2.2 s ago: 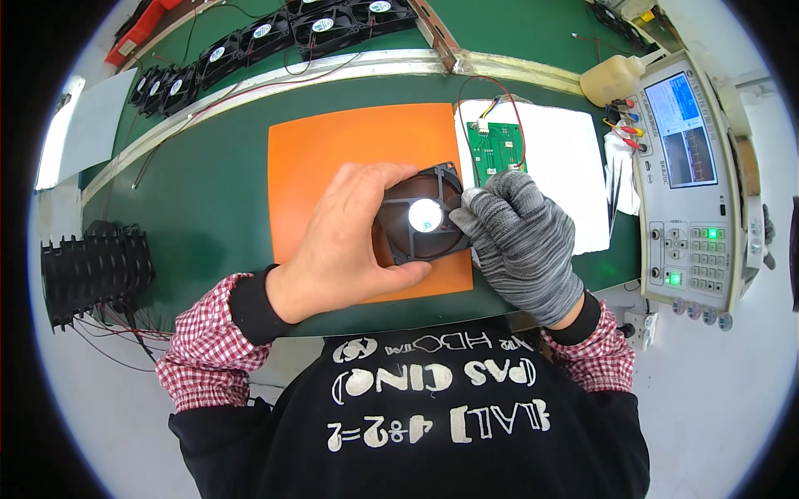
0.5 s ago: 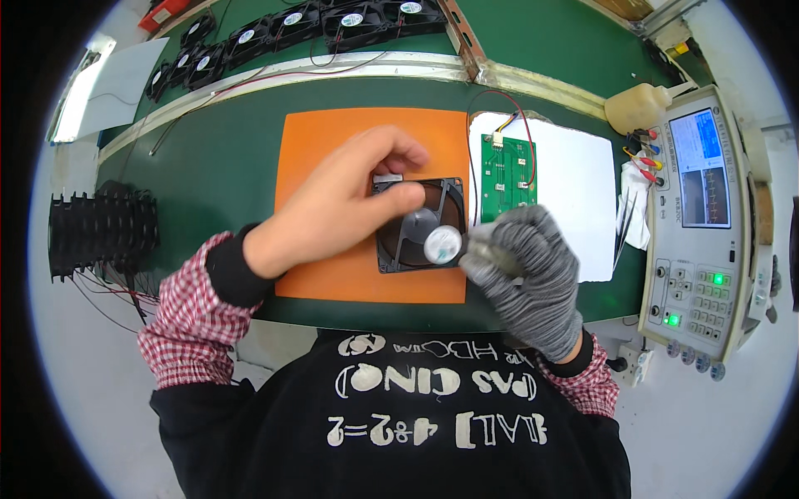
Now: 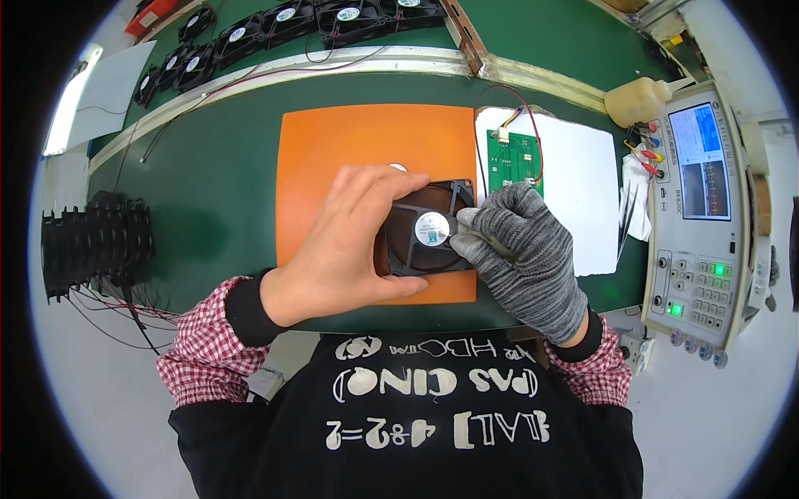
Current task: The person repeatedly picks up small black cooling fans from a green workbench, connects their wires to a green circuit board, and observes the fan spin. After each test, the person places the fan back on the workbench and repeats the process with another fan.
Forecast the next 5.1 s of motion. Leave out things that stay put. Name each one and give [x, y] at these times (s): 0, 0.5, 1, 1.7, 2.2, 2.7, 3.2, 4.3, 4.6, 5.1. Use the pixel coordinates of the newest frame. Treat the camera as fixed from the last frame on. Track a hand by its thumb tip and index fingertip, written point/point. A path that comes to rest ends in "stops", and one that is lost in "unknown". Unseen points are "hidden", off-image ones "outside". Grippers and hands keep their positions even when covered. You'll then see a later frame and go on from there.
small black cooling fan: [429, 228] [427, 228] [428, 229] [415, 292] [552, 0] [671, 44] stops
small black cooling fan: [409, 7] [409, 7] [409, 7] [409, 7] [409, 7] [545, 213] [405, 168] [550, 279] [638, 22] [638, 22]
small black cooling fan: [346, 20] [346, 20] [346, 20] [346, 20] [346, 20] [346, 20] [346, 20] [346, 20] [373, 37] [495, 146]
cream utility knife: [472, 232] [466, 222] [602, 174] [614, 205] stops
round white label sticker: [432, 228] [433, 227] [431, 230] [501, 83] outside [673, 43] stops
left hand: [413, 281]/[428, 180] [408, 290]/[423, 215] [409, 290]/[422, 220] [347, 372]/[404, 215] [489, 35]/outside [499, 249]/[519, 241] [384, 160]/[383, 132] [485, 348]/[510, 146] [457, 42]/outside [512, 144]/outside
right hand: [461, 241]/[470, 220] [462, 238]/[469, 220] [593, 180]/[600, 168] [511, 187]/[519, 179] [532, 172]/[541, 167] [480, 306]/[469, 248] [531, 179]/[526, 154] [517, 189]/[521, 179] [541, 172]/[550, 159] [486, 329]/[472, 303]

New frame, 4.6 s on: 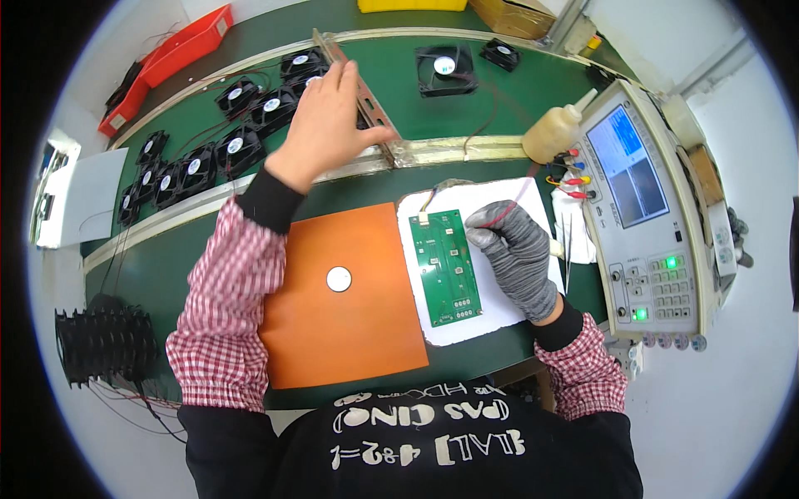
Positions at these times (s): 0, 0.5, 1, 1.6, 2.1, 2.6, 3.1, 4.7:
small black cooling fan: [298, 161] [369, 266] [346, 273] [360, 397] [350, 271] [251, 388] [465, 174] [530, 70]
small black cooling fan: [273, 109] [273, 109] [273, 109] [273, 109] [273, 109] [273, 109] [273, 109] [361, 278]
left hand: [378, 138]/[357, 74] [394, 252]/[343, 144] [342, 266]/[331, 229] [354, 383]/[320, 361] [356, 304]/[350, 227] [294, 379]/[304, 319] [422, 207]/[424, 115] [365, 308]/[366, 230]
right hand: [468, 239]/[474, 225] [436, 383]/[423, 364] [457, 255]/[447, 230] [457, 256]/[445, 247] [455, 257]/[444, 244] [453, 256]/[453, 245] [457, 255]/[460, 249] [446, 263]/[448, 238]

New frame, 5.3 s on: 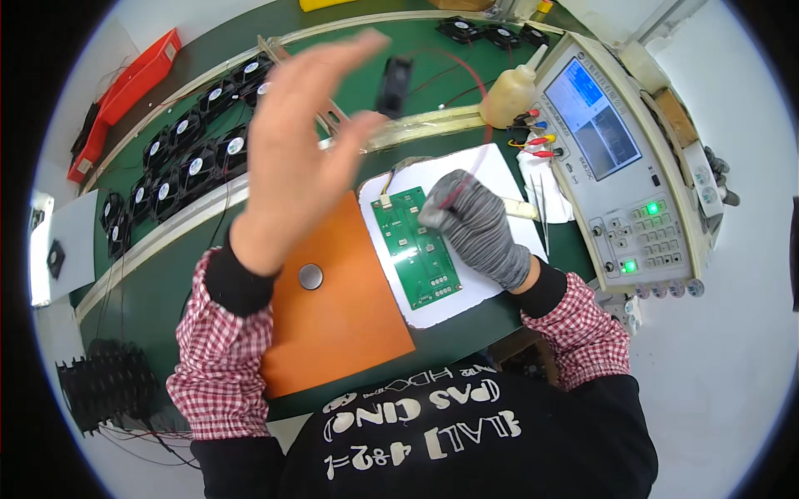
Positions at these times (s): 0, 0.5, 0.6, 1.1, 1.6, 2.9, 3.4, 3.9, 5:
small black cooling fan: [233, 148] [233, 148] [233, 148] [233, 148] [233, 148] [282, 126] [106, 172] [313, 282] [398, 121]
left hand: [372, 127]/[369, 68] outside outside outside outside [293, 143]/[287, 95] [117, 166]/[85, 165] [341, 314]/[320, 232] [385, 216]/[360, 111]
right hand: [421, 223]/[428, 211] [436, 202]/[434, 199] [434, 202]/[432, 199] [433, 205]/[433, 204] [431, 207]/[431, 207] [432, 221]/[435, 198] [433, 372]/[420, 364] [427, 228]/[415, 216] [432, 228]/[427, 223]

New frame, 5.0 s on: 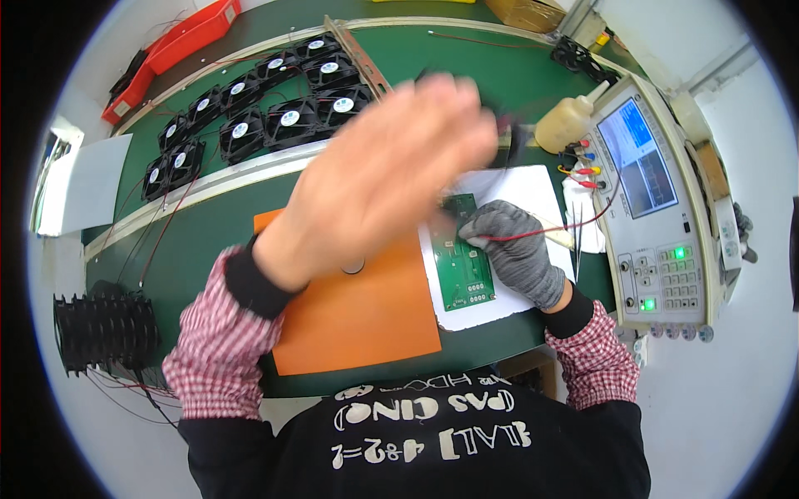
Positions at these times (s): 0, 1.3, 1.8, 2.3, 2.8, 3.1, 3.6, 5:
small black cooling fan: [481, 127] [562, 57] stops
small black cooling fan: [343, 107] [343, 107] [354, 277] [363, 288] [370, 348] [313, 343] [448, 103] [508, 46]
small black cooling fan: [291, 122] [291, 122] [291, 122] [291, 122] [291, 122] [291, 122] hidden [358, 269]
left hand: [441, 216]/[447, 110] [308, 245]/[327, 205] [365, 323]/[377, 224] [368, 322]/[387, 241] [370, 394]/[385, 297] [299, 331]/[346, 325] [422, 157]/[415, 48] [354, 297]/[359, 223]
right hand: [473, 235]/[470, 230] [467, 239]/[470, 228] [470, 241]/[475, 229] [469, 241]/[472, 228] [466, 243]/[466, 232] [457, 247]/[466, 236] [468, 238]/[475, 226] [465, 244]/[473, 233]

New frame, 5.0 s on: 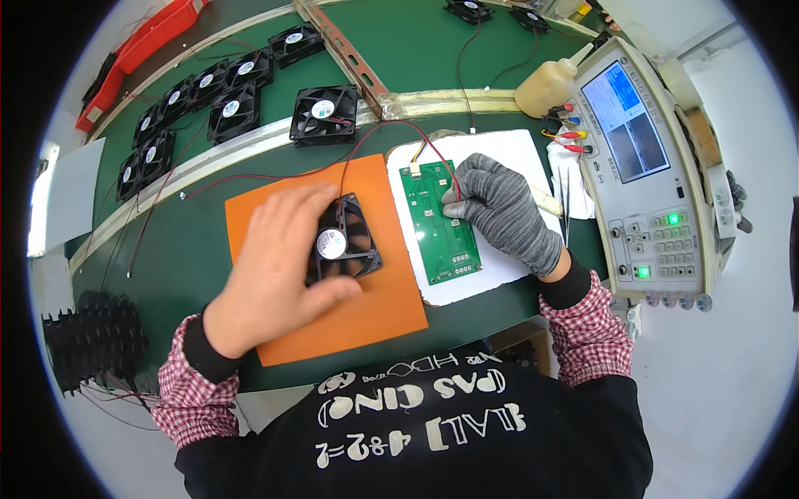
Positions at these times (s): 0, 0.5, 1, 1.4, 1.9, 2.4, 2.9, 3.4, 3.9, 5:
small black cooling fan: [337, 242] [301, 424] [339, 330] [466, 35] hidden hidden hidden hidden hidden hidden
small black cooling fan: [323, 114] [323, 114] [323, 114] [339, 105] [191, 130] [329, 243] [330, 237] [326, 236] [253, 384] [528, 4]
small black cooling fan: [233, 112] [233, 112] [233, 112] [233, 112] [233, 112] [233, 112] [233, 112] [233, 112] [233, 112] [371, 303]
left hand: [335, 273]/[336, 193] [270, 422]/[283, 374] [348, 342]/[225, 235] [328, 142]/[340, 65] [205, 92]/[195, 68] [346, 277]/[326, 189] [347, 279]/[338, 187] [346, 277]/[329, 191] [302, 425]/[335, 359] [344, 335]/[390, 328]
right hand: [450, 212]/[458, 200] [449, 211]/[450, 200] [438, 213]/[446, 200] [449, 191]/[461, 158] [447, 347]/[442, 342] [453, 205]/[446, 190] [457, 213]/[443, 203] [455, 210]/[451, 199] [446, 212]/[442, 200] [452, 264]/[425, 249]

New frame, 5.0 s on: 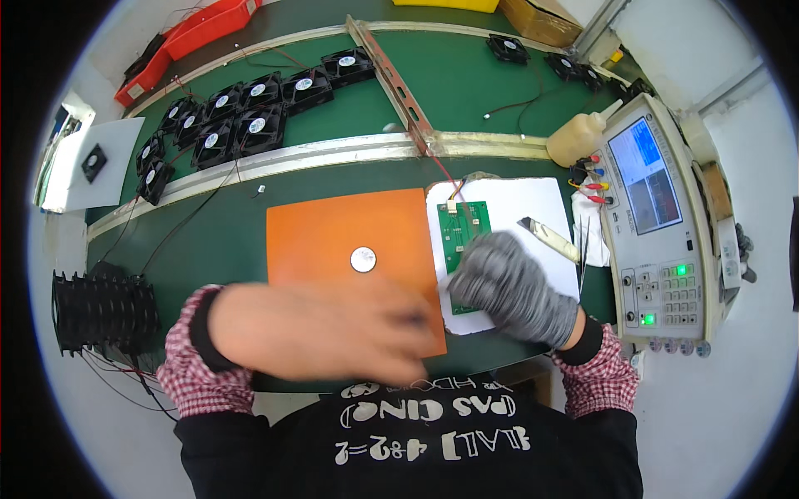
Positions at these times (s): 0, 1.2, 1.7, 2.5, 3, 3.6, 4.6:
small black cooling fan: [406, 324] [331, 402] [519, 135] [542, 60] hidden hidden hidden
small black cooling fan: [347, 65] [347, 65] [347, 65] [375, 239] [383, 257] [381, 348] [476, 47]
small black cooling fan: [306, 87] [306, 87] [306, 87] [306, 87] [306, 87] [306, 87] [429, 96]
left hand: [373, 350]/[416, 349] [293, 485]/[401, 380] [456, 164]/[489, 109] [368, 265]/[385, 185] [385, 300]/[383, 216] [380, 352]/[379, 277] [412, 123]/[450, 80]
right hand: [476, 298]/[455, 282] [477, 251]/[478, 240] [480, 241]/[487, 234] [489, 251]/[483, 214] [482, 242]/[487, 233] [477, 250]/[478, 238] [517, 224]/[539, 186]

